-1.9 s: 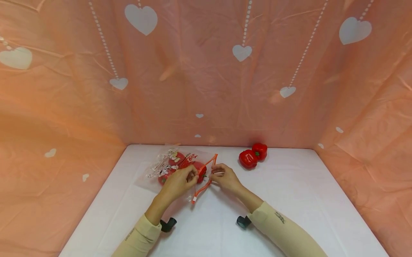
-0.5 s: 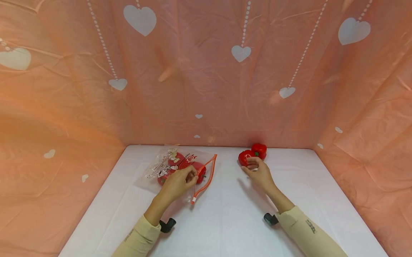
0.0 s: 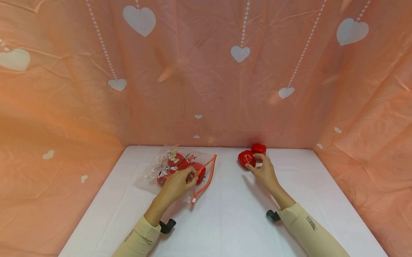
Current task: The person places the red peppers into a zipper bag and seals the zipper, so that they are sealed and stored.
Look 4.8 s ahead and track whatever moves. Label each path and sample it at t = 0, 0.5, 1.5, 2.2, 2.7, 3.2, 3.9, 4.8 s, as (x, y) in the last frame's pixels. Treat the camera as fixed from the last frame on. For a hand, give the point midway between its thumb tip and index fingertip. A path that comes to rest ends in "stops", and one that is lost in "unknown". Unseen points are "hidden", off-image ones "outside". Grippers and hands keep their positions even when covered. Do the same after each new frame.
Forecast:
red bell pepper: (247, 160) (247, 160) (248, 160) (242, 164) (233, 170) (223, 176) (212, 180) (203, 182)
right hand: (248, 161) (249, 161) (249, 162) (245, 165) (236, 171) (227, 177) (216, 181) (204, 183)

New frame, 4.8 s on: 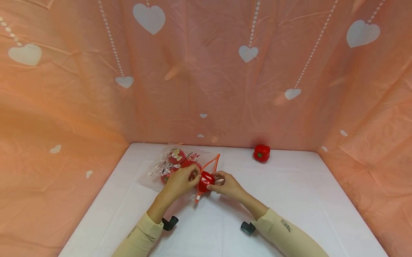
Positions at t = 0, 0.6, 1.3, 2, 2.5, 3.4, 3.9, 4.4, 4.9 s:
red bell pepper: (206, 181) (204, 182) (199, 181) (194, 179) hidden hidden hidden hidden hidden
right hand: (207, 182) (206, 183) (201, 181) (197, 179) (195, 179) (215, 174) (232, 166) (245, 157) (256, 148)

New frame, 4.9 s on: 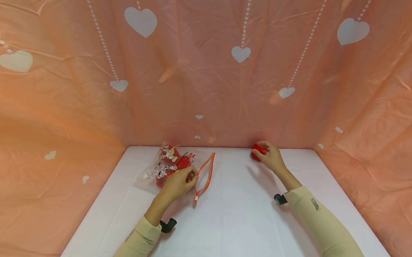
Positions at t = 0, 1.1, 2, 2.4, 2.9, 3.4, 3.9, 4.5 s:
red bell pepper: (259, 152) (259, 152) (258, 153) (255, 157) (249, 161) (239, 163) (232, 167) (222, 171)
right hand: (253, 147) (261, 147) (259, 150) (255, 153) (249, 157) (239, 160) (233, 164) (222, 168)

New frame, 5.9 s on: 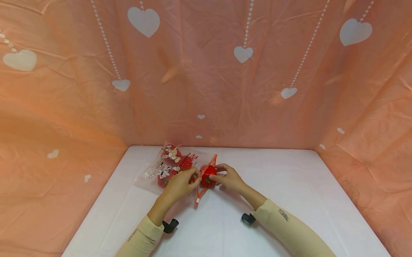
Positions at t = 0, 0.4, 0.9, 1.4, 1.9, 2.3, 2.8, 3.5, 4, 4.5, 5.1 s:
red bell pepper: (209, 176) (206, 177) (204, 175) (202, 171) (200, 169) (199, 169) (196, 168) stops
left hand: (198, 180) (198, 181) (198, 180) (198, 180) (198, 180) (198, 180) (198, 181) (200, 184) (199, 185) (195, 192) (191, 198)
right hand: (210, 172) (210, 176) (209, 177) (207, 174) (205, 173) (205, 171) (203, 171) (205, 175) (209, 184) (205, 198) (200, 205)

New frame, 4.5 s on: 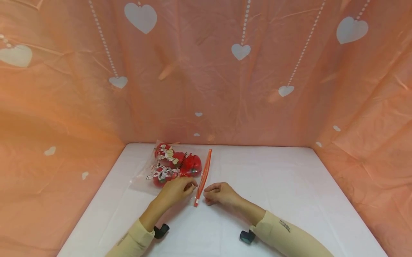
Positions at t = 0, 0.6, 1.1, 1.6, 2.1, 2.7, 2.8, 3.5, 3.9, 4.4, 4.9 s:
left hand: (193, 189) (189, 195) (186, 200) (184, 203) (186, 205) (191, 204) stops
right hand: (202, 195) (197, 202) (194, 203) (192, 201) (191, 198) (191, 198) (191, 199) (192, 199) (191, 201) (191, 200) (193, 195)

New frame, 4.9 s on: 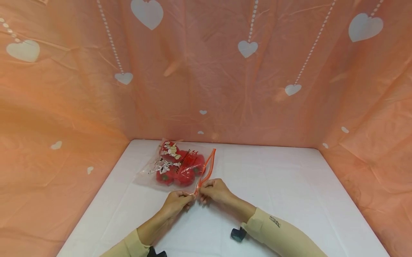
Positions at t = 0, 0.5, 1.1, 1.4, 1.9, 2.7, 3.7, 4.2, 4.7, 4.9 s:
clear printed zipper bag with orange zip: (178, 166) (178, 166) (178, 166) (178, 166) (178, 166) (180, 167) (181, 166) (182, 166) (187, 165) (189, 163)
red bell pepper: (185, 176) (186, 175) (186, 176) (186, 176) (186, 176) (187, 176) (189, 175) (189, 175) (193, 175) (194, 174)
red bell pepper: (197, 164) (197, 164) (197, 164) (197, 164) (197, 164) (198, 163) (200, 162) (201, 161) (205, 160) (205, 158)
right hand: (196, 193) (196, 189) (196, 189) (196, 191) (197, 188) (203, 178) (207, 172) (208, 170) (211, 170) (211, 168)

